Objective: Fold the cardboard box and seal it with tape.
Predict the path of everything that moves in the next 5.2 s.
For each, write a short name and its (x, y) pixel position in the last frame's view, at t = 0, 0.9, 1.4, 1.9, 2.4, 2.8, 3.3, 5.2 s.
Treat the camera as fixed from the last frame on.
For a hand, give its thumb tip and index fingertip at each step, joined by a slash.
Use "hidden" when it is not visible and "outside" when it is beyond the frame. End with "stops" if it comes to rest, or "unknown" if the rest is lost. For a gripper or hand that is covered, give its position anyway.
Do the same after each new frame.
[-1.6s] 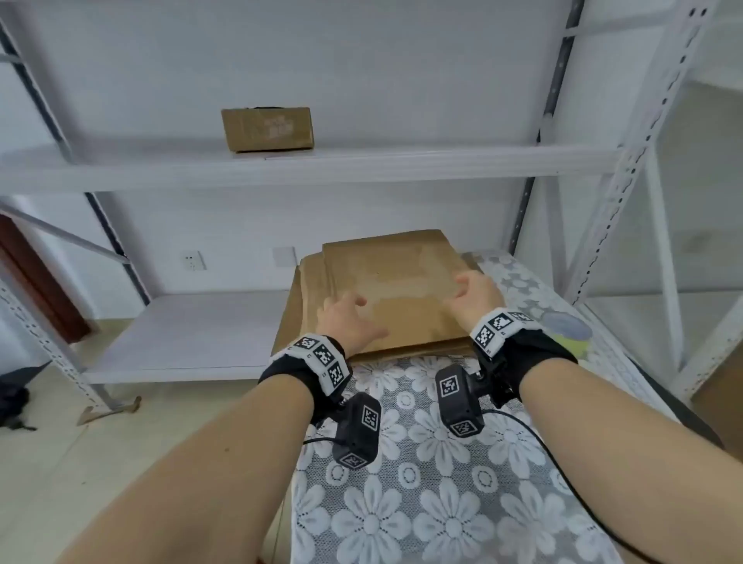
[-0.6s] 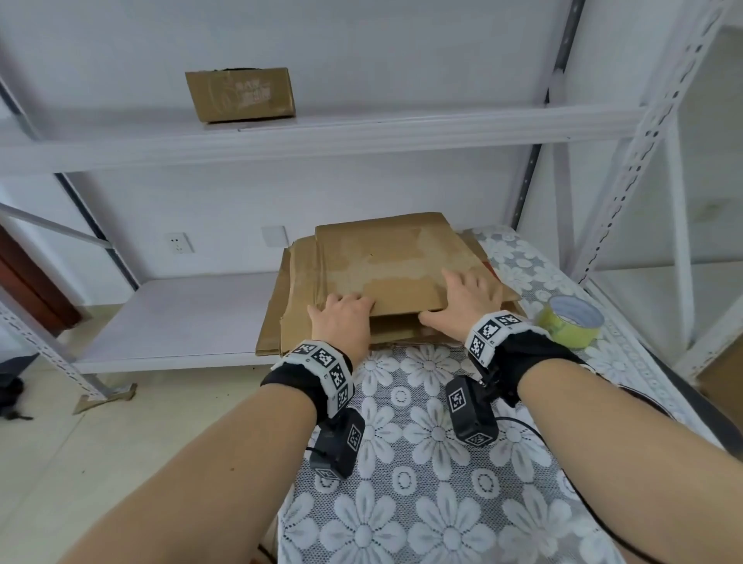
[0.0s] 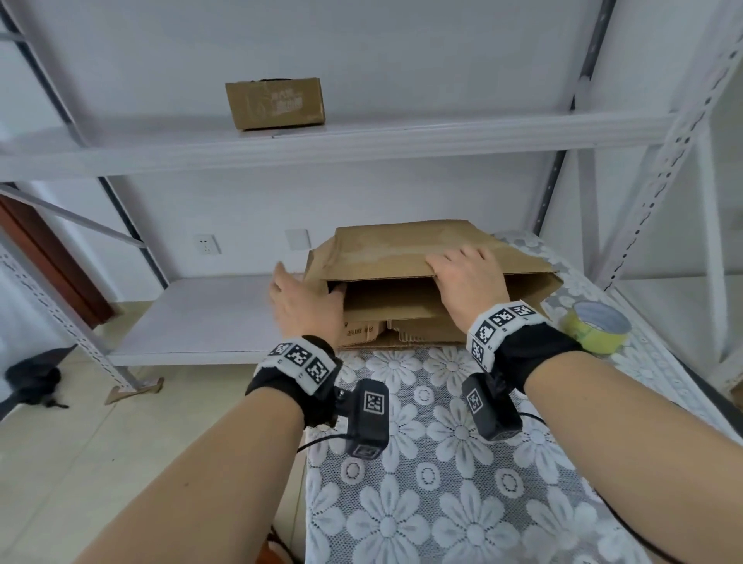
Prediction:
large brown cardboard box: (418, 270) (427, 279) (424, 279) (437, 267) (431, 264) (428, 272) (418, 280) (420, 277)
left hand: (338, 286)/(278, 263) (369, 301)/(334, 278) (355, 282)/(322, 242) (363, 270)/(348, 264) (352, 279)/(338, 269) (353, 289)/(338, 274) (341, 293)/(323, 276) (346, 295)/(322, 292)
right hand: (445, 272)/(434, 271) (441, 274)/(436, 273) (431, 276)/(422, 274) (400, 314)/(405, 308) (476, 272)/(488, 261) (540, 282)/(565, 279) (513, 275)/(536, 278) (542, 309)/(535, 309)

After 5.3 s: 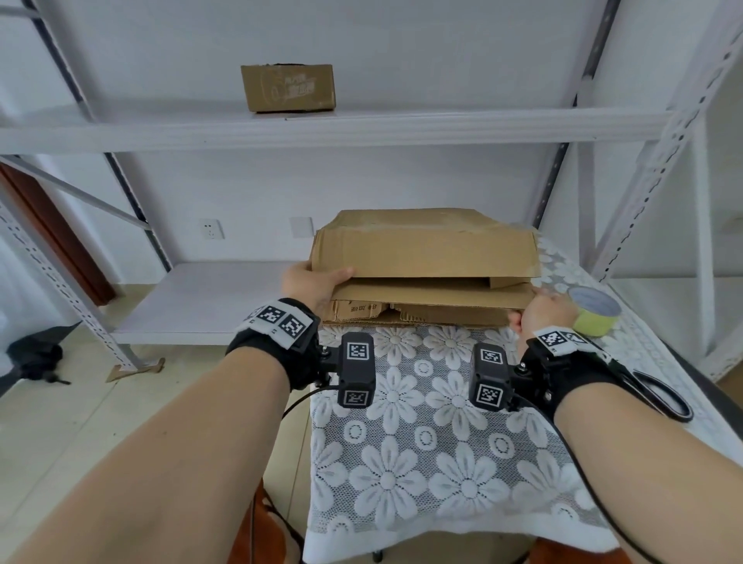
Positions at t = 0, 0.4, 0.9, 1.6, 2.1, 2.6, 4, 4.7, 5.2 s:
large brown cardboard box: (423, 256) (429, 253) (424, 276) (419, 272) (424, 263) (426, 263) (449, 259) (453, 260) (457, 261)
yellow tape roll: (593, 310) (593, 310) (593, 310) (593, 310) (593, 310) (593, 310) (593, 310) (593, 310) (582, 297)
left hand: (356, 267)/(326, 269) (396, 299)/(351, 244) (397, 343)/(351, 282) (369, 337)/(332, 274) (367, 323)/(353, 271) (372, 319)/(366, 268) (393, 321)/(385, 284) (437, 316)/(432, 289) (438, 313)/(431, 288)
right hand: (536, 290)/(530, 292) (538, 296)/(527, 292) (560, 317)/(551, 320) (480, 315)/(517, 287) (497, 306)/(535, 284) (432, 354)/(431, 267) (424, 309)/(432, 300) (562, 264)/(555, 278) (567, 325)/(571, 320)

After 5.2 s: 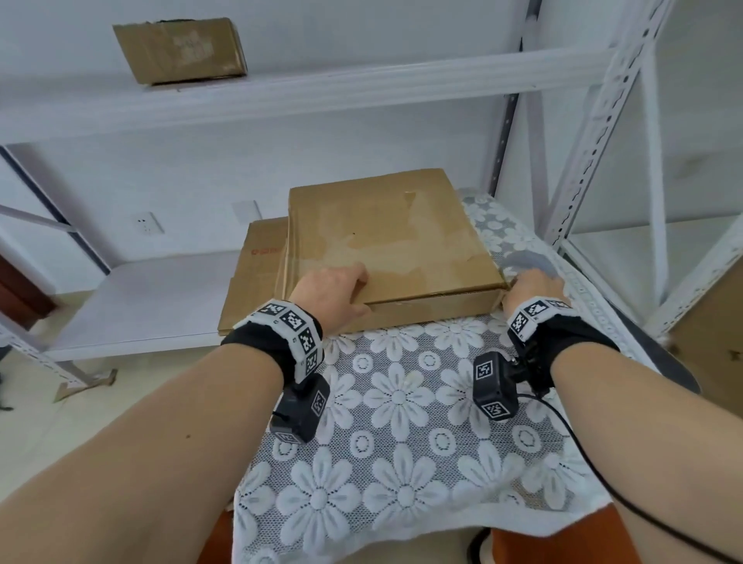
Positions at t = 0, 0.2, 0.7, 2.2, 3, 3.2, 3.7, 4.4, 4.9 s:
yellow tape roll: (529, 266) (527, 265) (387, 239) (390, 244) (368, 262) (358, 268) (359, 264) (350, 261) (351, 260)
left hand: (371, 304)/(364, 276) (373, 305)/(363, 288) (367, 303)/(364, 284) (366, 273)/(361, 263) (342, 249)/(348, 261) (333, 248)/(346, 262) (342, 259)/(348, 266) (330, 262)/(337, 269) (329, 262)/(342, 269)
right hand: (514, 299)/(519, 292) (514, 289)/(518, 285) (381, 263)/(386, 266) (365, 269)/(370, 263) (340, 254)/(348, 278) (329, 266)/(342, 287) (346, 248)/(342, 285) (336, 255)/(345, 280) (312, 262)/(335, 286)

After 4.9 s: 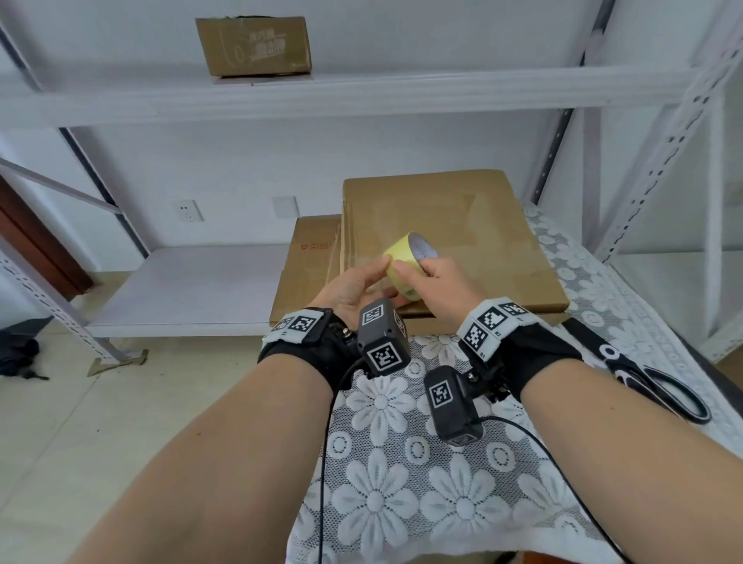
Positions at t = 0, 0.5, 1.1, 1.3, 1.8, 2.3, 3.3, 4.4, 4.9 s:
left hand: (398, 264)/(408, 272) (399, 265)/(404, 275) (402, 263)/(407, 275) (404, 263)/(406, 276) (404, 264)/(406, 276) (406, 264)/(407, 275) (402, 260)/(405, 271) (394, 262)/(406, 276) (399, 282)/(392, 274)
right hand: (384, 262)/(397, 288) (388, 265)/(399, 287) (395, 271)/(405, 285) (387, 275)/(402, 285) (389, 276)/(402, 286) (391, 277)/(404, 282) (395, 261)/(407, 276) (402, 273)/(420, 294) (404, 285)/(410, 270)

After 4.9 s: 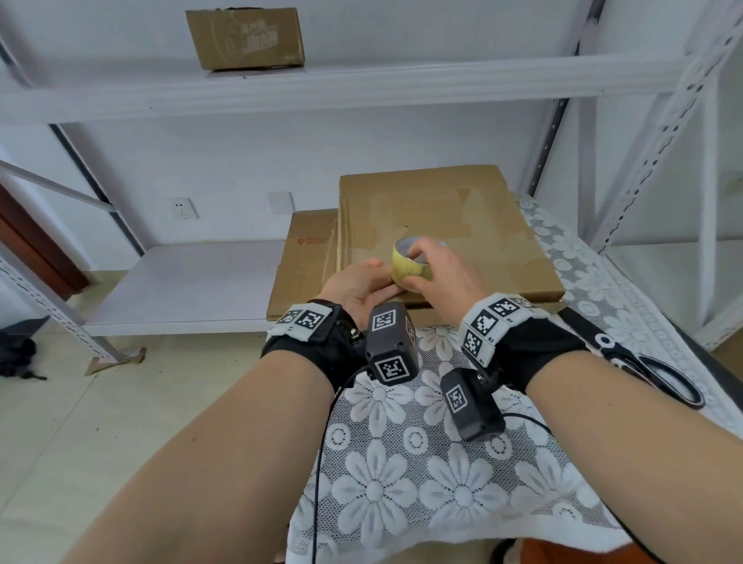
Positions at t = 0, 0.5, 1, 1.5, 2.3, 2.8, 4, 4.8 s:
left hand: (395, 275)/(389, 266) (401, 268)/(402, 260) (394, 267)/(395, 268) (385, 265)/(392, 268) (386, 260)/(389, 265) (406, 273)/(391, 259) (408, 309)/(385, 266) (395, 300)/(382, 269)
right hand: (401, 278)/(406, 263) (403, 269)/(401, 269) (409, 266)/(408, 279) (403, 271)/(406, 257) (399, 261)/(406, 268) (401, 260)/(424, 274) (405, 261)/(441, 283) (414, 301)/(433, 290)

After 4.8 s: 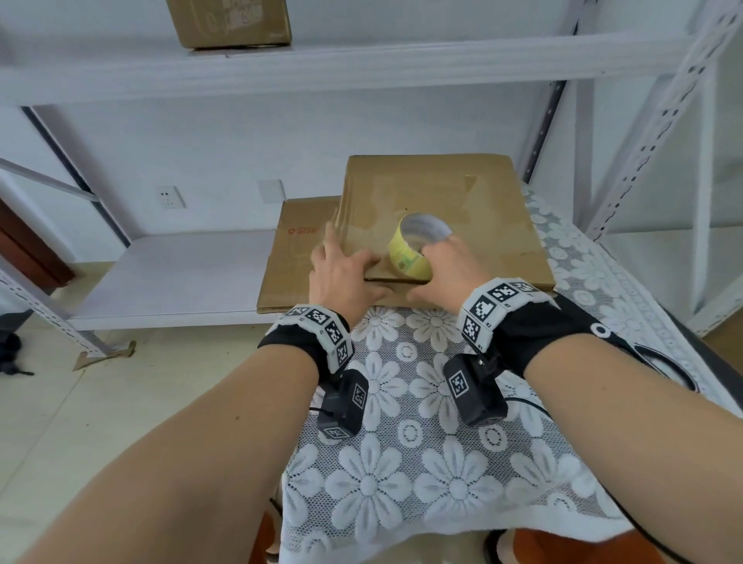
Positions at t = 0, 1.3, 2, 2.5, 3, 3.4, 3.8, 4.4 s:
yellow tape roll: (418, 245) (400, 254) (403, 256) (404, 250) (410, 248) (409, 259) (405, 266) (406, 269)
left hand: (388, 293)/(374, 261) (381, 273)/(374, 249) (364, 269)/(373, 263) (383, 275)/(379, 273) (392, 299)/(394, 295) (385, 306)/(372, 291) (381, 298)/(367, 293) (373, 298)/(359, 301)
right hand: (408, 293)/(427, 281) (406, 289)/(409, 288) (399, 295)/(414, 289) (397, 293)/(419, 288) (395, 286)/(418, 282) (394, 287)/(421, 284) (393, 284)/(424, 295) (390, 286)/(420, 297)

